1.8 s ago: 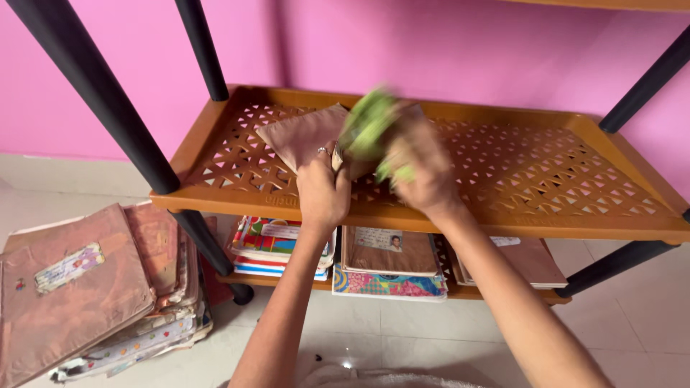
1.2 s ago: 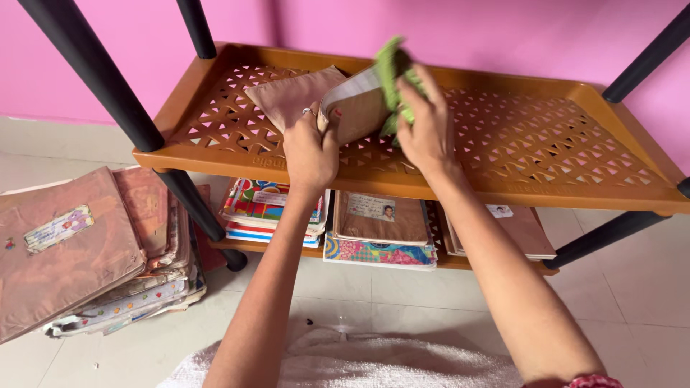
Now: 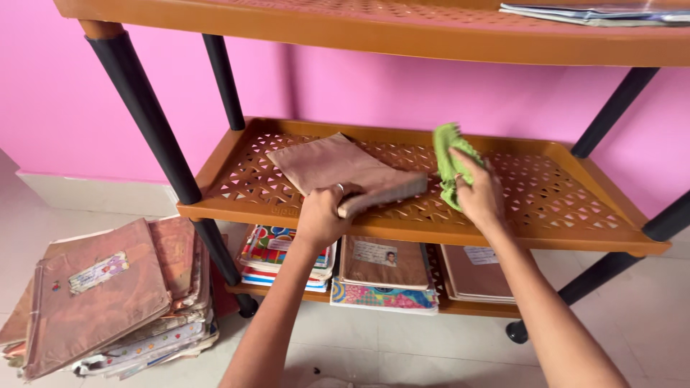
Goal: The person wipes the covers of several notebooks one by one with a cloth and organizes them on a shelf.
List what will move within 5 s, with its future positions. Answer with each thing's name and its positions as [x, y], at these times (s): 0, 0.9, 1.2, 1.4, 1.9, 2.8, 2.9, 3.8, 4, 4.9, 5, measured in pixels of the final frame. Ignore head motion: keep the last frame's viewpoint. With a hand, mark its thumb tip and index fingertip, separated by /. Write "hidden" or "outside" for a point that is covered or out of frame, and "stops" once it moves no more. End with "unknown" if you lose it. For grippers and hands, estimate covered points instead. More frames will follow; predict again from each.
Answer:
green cloth: [453, 162] [493, 160] [503, 169] [499, 164] [483, 155] [403, 169] [396, 176] [360, 185] [383, 202] [350, 171] [356, 171]
plain brown-covered notebook: [343, 172] [395, 143] [402, 182] [406, 193] [404, 193] [389, 198] [390, 200] [402, 194] [405, 196] stops
left hand: [357, 207]/[358, 190] [309, 123]/[317, 127] [332, 137]/[296, 148] [386, 185]/[326, 141] [393, 191]/[338, 149] [372, 203]/[337, 177] [372, 204]/[337, 176] [360, 197]/[344, 169] [358, 197]/[353, 173] [376, 202]/[348, 195] [376, 201]/[348, 187]
right hand: [462, 182]/[453, 152] [493, 173]/[496, 150] [501, 177]/[510, 159] [499, 177]/[511, 154] [485, 176]/[492, 150] [423, 195]/[408, 178] [404, 185]/[389, 174] [376, 205]/[357, 190] [397, 229]/[379, 213] [366, 185]/[351, 174] [376, 182]/[357, 171]

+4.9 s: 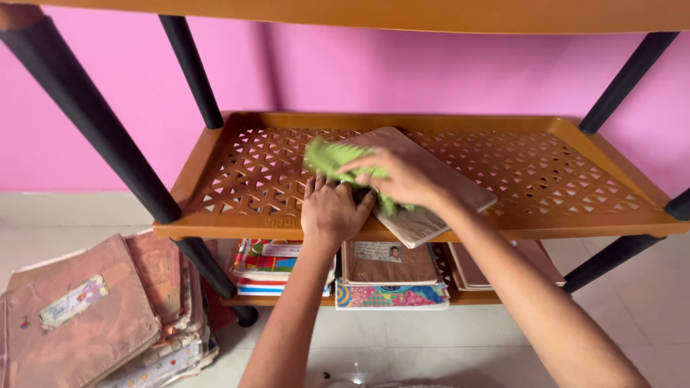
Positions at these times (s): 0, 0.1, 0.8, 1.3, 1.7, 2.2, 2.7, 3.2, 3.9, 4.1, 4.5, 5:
green cloth: [341, 163] [347, 162] [402, 140] [458, 140] [492, 137] [482, 139] [409, 125] [382, 141] [454, 115] [476, 143] [480, 149] [500, 141]
plain brown-covered notebook: [408, 185] [409, 186] [407, 193] [411, 181] [408, 180] [377, 166] [368, 171] [371, 180] [373, 176] [378, 181] [380, 179] [386, 179]
left hand: [372, 196]/[340, 189] [373, 195]/[339, 181] [370, 194]/[362, 177] [363, 188]/[356, 176] [513, 233]/[478, 197] [377, 157]/[365, 173] [362, 162]/[352, 189] [342, 156]/[350, 179] [354, 163]/[357, 193] [418, 204]/[403, 194] [431, 226]/[422, 195] [455, 211]/[426, 183]
right hand: [360, 178]/[343, 167] [369, 173]/[347, 162] [414, 156]/[401, 150] [468, 154]/[455, 146] [506, 138]/[506, 124] [495, 142]/[492, 125] [427, 162]/[405, 130] [412, 158]/[394, 147] [453, 154]/[452, 122] [477, 152]/[486, 130] [487, 151]/[497, 132] [498, 153]/[510, 129]

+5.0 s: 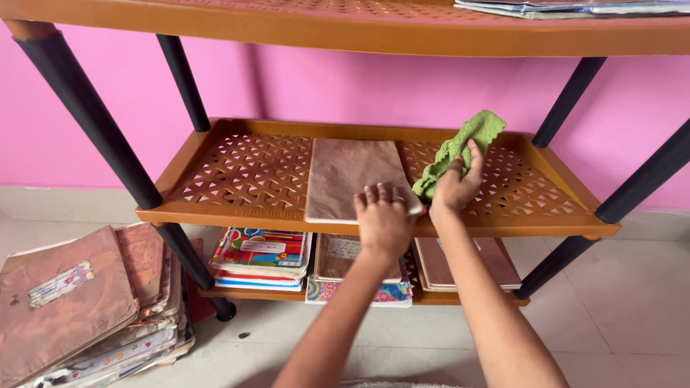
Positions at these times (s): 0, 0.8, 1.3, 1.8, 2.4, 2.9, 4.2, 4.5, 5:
green cloth: [459, 150] [378, 150] [308, 153] [385, 192] [367, 170] [346, 145] [442, 167] stops
plain brown-covered notebook: [358, 179] [358, 172] [355, 171] [354, 171] [352, 171] [350, 172] [358, 171] [356, 174] [257, 173]
left hand: [417, 209]/[394, 184] [369, 207]/[332, 170] [371, 213]/[329, 149] [373, 222]/[332, 166] [373, 219]/[324, 163] [375, 219]/[336, 168] [351, 220]/[340, 187] [329, 211]/[330, 194] [228, 213]/[229, 194]
right hand: [457, 160]/[468, 139] [401, 168]/[385, 147] [357, 179]/[331, 164] [410, 213]/[385, 197] [379, 179]/[360, 167] [360, 162]/[347, 148] [377, 229]/[384, 187] [392, 213]/[381, 196] [300, 214]/[290, 191]

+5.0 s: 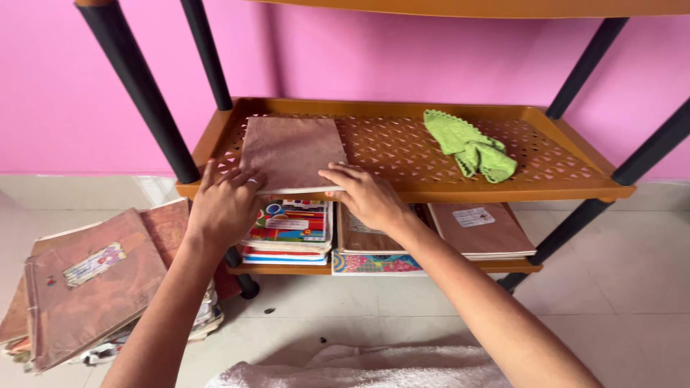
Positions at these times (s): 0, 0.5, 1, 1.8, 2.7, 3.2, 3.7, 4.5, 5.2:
green cloth: [470, 147] [470, 147] [470, 147] [470, 147] [470, 147] [470, 147] [470, 147] [496, 140] [439, 160]
plain brown-covered notebook: [293, 154] [270, 148] [264, 144] [278, 147] stops
brown notebook with floral label: [93, 280] [93, 280] [93, 280] [124, 272] [142, 254] [267, 203] [390, 161] [437, 167] [437, 177]
left hand: [262, 196]/[261, 177] [247, 181]/[233, 166] [241, 204]/[234, 168] [155, 292]/[111, 288] [112, 254]/[115, 255] [294, 216]/[274, 205] [401, 175]/[379, 158] [395, 176]/[390, 159] [401, 179]/[385, 160]
right hand: [330, 195]/[320, 173] [289, 189]/[287, 168] [263, 191]/[257, 166] [185, 292]/[179, 270] [230, 232]/[217, 226] [368, 170]/[365, 153] [473, 151]/[488, 125] [498, 157]/[523, 129] [452, 160]/[442, 134]

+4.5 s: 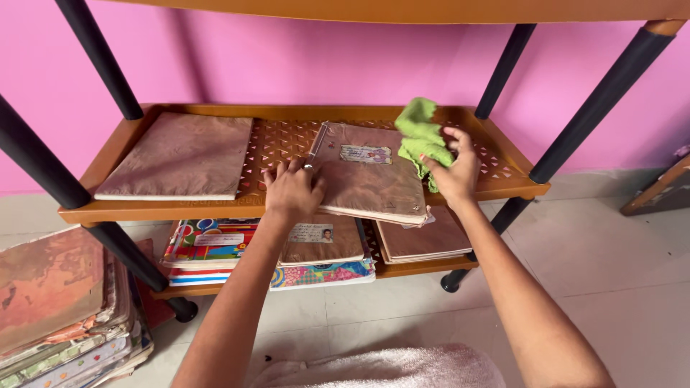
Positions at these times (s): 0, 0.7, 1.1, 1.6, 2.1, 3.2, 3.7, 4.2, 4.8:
green cloth: [423, 140] [369, 162] [365, 148] [334, 135] [354, 175] [338, 170] [336, 132] [402, 146] [326, 174]
brown notebook with floral label: [367, 169] [362, 176] [356, 167] [348, 163] [357, 161] [345, 158] [338, 156] [352, 157] [364, 164]
left hand: [322, 181]/[318, 163] [329, 184]/[314, 164] [330, 186]/[312, 163] [335, 186]/[302, 149] [334, 182]/[322, 157] [351, 199]/[299, 149] [355, 210]/[314, 157] [351, 206]/[314, 160] [335, 210]/[300, 143]
right hand: [426, 156]/[447, 128] [382, 161]/[372, 135] [378, 148]/[372, 126] [357, 160]/[341, 148] [362, 184]/[349, 165] [364, 168]/[350, 149] [351, 151]/[346, 145] [418, 164]/[409, 153] [346, 212]/[313, 183]

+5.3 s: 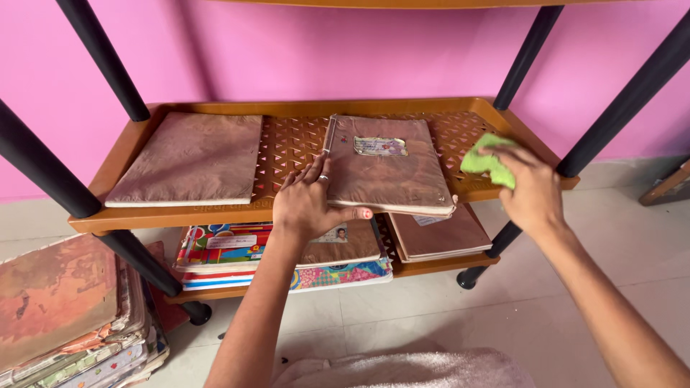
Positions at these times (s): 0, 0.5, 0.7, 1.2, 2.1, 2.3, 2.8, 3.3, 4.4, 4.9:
green cloth: [488, 158] [456, 139] [466, 146] [469, 146] [469, 146] [469, 146] [469, 146] [443, 126] [406, 126] [438, 175]
left hand: [364, 215]/[324, 156] [404, 209]/[368, 199] [403, 181]/[364, 192] [396, 166]/[367, 187] [407, 197]/[382, 182] [404, 208]/[392, 175] [408, 219]/[416, 166] [368, 206]/[324, 144] [373, 208]/[332, 152] [376, 202]/[356, 157]
right hand: [514, 186]/[484, 151] [452, 150]/[464, 125] [478, 132]/[488, 121] [460, 203]/[448, 190] [443, 205]/[440, 191] [445, 215]/[444, 198] [465, 181]/[468, 169] [432, 138]/[438, 114] [426, 161]/[394, 146] [465, 181]/[435, 166]

